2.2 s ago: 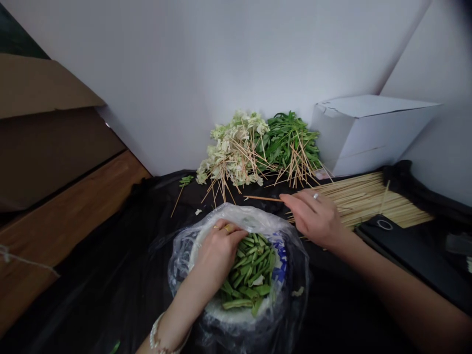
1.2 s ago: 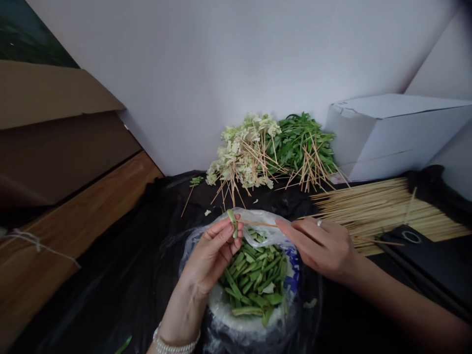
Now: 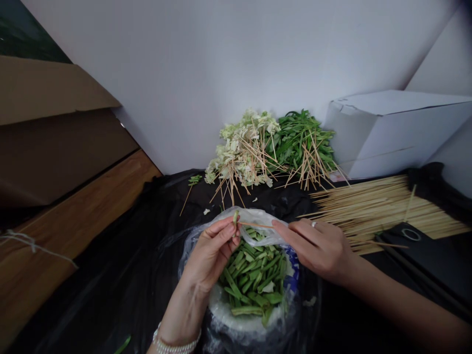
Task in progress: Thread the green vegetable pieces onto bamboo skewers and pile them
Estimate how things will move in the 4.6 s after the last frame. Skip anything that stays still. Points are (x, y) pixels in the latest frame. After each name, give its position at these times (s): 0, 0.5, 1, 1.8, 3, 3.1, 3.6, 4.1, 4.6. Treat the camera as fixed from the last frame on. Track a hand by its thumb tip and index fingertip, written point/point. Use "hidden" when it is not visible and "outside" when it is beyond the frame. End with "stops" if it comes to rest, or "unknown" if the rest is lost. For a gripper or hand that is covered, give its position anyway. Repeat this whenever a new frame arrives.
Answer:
bamboo skewer: (288, 229) (288, 235) (287, 232) (287, 232) (284, 234) (284, 234) (283, 238) stops
green vegetable piece: (236, 220) (249, 227) (267, 231) (268, 231) (265, 233) (265, 233) (264, 237) stops
green vegetable piece: hidden hidden hidden (236, 238) (230, 222) (232, 222) (242, 227) (258, 227) (256, 230)
left hand: (238, 227)/(238, 219) (253, 236)/(249, 229) (249, 264)/(248, 267) (233, 232)/(233, 235) (233, 232)/(229, 220) (234, 233)/(231, 221) (248, 239)/(243, 227) (248, 263)/(249, 258) (234, 280)/(241, 286)
right hand: (293, 238)/(273, 224) (289, 243)/(274, 229) (290, 239)/(275, 226) (292, 237)/(274, 227) (287, 241)/(273, 230) (286, 242)/(272, 230) stops

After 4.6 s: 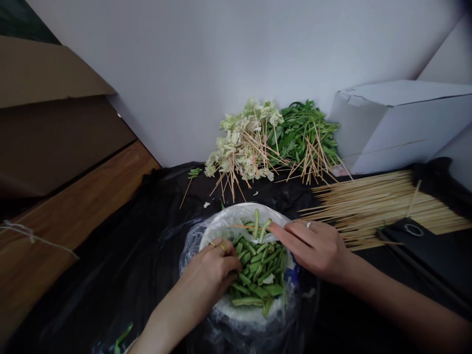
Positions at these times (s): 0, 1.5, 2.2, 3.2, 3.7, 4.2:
green vegetable piece: (264, 230) (269, 221) (266, 227) stops
green vegetable piece: (257, 223) (261, 213) (258, 221) stops
green vegetable piece: hidden (236, 210) (246, 220) (246, 223) (245, 226) (247, 222)
green vegetable piece: hidden hidden hidden hidden (229, 228) (237, 255)
left hand: (234, 273)/(240, 278) (239, 219)/(237, 210) (251, 230)/(250, 224) (237, 257)/(247, 251) (224, 229)/(230, 229) (240, 266)/(236, 266)

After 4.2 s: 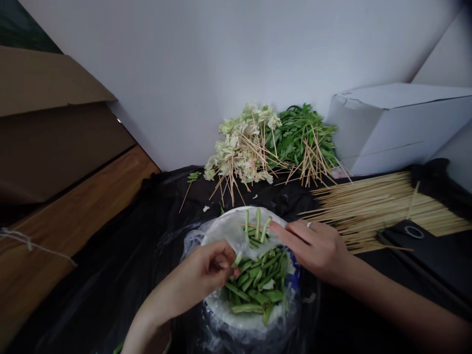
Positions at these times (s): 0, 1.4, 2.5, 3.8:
green vegetable piece: (237, 261) (230, 218) (238, 228) (239, 227)
left hand: (240, 271)/(236, 272) (234, 230)/(232, 219) (244, 234)/(244, 237) (225, 237)/(227, 222)

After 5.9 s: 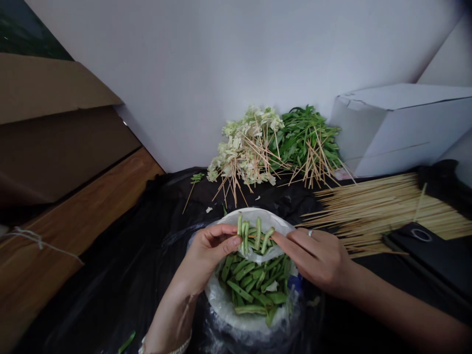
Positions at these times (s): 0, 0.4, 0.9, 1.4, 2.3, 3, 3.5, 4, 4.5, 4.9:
green vegetable piece: (240, 226) (242, 225) (242, 226) (242, 225) (242, 226) (242, 226) (242, 222) (236, 235) (240, 229) (240, 230)
green vegetable piece: hidden hidden hidden hidden (230, 220) (236, 225) (239, 223) (233, 236) (236, 231) (237, 231)
left hand: (246, 241)/(243, 232) (235, 250)/(232, 258) (243, 276)/(246, 280) (234, 290)/(243, 303) (234, 231)/(229, 220) (235, 232)/(232, 223) (246, 236)/(244, 214) (264, 245)/(258, 229) (256, 240)/(249, 239) (260, 242)/(254, 238)

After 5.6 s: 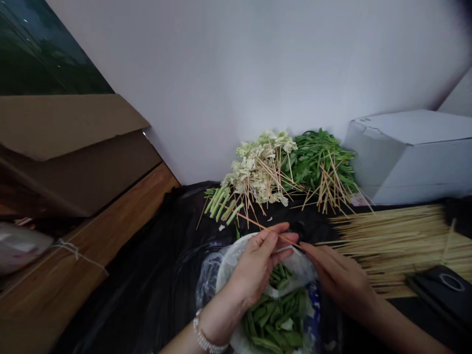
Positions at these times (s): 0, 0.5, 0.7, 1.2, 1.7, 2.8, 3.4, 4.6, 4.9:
bamboo skewer: (271, 233) (191, 211) (195, 212) (197, 223) stops
bamboo skewer: hidden hidden hidden hidden hidden (364, 230) (318, 277) (297, 283) (296, 281)
left hand: (281, 233)/(290, 229) (198, 201)/(196, 200) (202, 205)/(199, 202) (194, 276)/(197, 263) (219, 290)/(215, 270) (257, 305)/(266, 295) (250, 291)/(262, 285) (248, 284)/(250, 272) (247, 279)/(248, 266)
right hand: (313, 261)/(302, 245) (320, 262)/(300, 247) (317, 263)/(302, 251) (311, 257)/(301, 239) (298, 265)/(288, 246) (325, 244)/(325, 230) (314, 283)/(292, 271) (302, 290)/(284, 275) (300, 287)/(282, 274)

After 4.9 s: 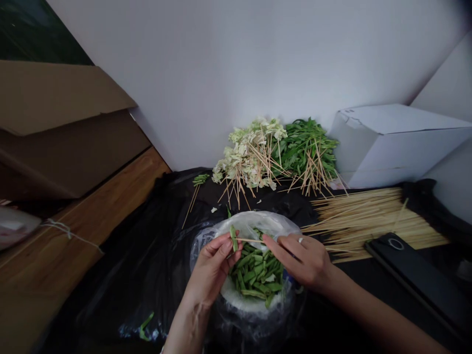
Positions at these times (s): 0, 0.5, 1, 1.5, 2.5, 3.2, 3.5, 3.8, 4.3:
bamboo skewer: (277, 243) (275, 242) (276, 248) (276, 243) (286, 236) (274, 240) (274, 240) (274, 242) (272, 246)
green vegetable piece: (234, 238) (234, 237) (262, 244) (264, 243) (270, 233) (261, 239) (260, 239) (260, 240) (262, 244)
green vegetable piece: hidden hidden hidden hidden (242, 253) (231, 229) (232, 231) (233, 233) (256, 241)
left hand: (236, 242)/(237, 235) (236, 242)/(236, 235) (262, 252)/(262, 246) (253, 292)/(259, 290) (237, 253)/(246, 250) (231, 236)/(229, 230) (233, 238)/(230, 232) (232, 238)/(230, 234) (256, 249)/(250, 232)
right hand: (279, 248)/(265, 238) (278, 247)/(265, 237) (274, 256)/(268, 244) (276, 250)/(269, 241) (284, 243)/(273, 230) (276, 247)/(266, 236) (276, 247)/(265, 236) (275, 249)/(265, 238) (272, 255)/(266, 245)

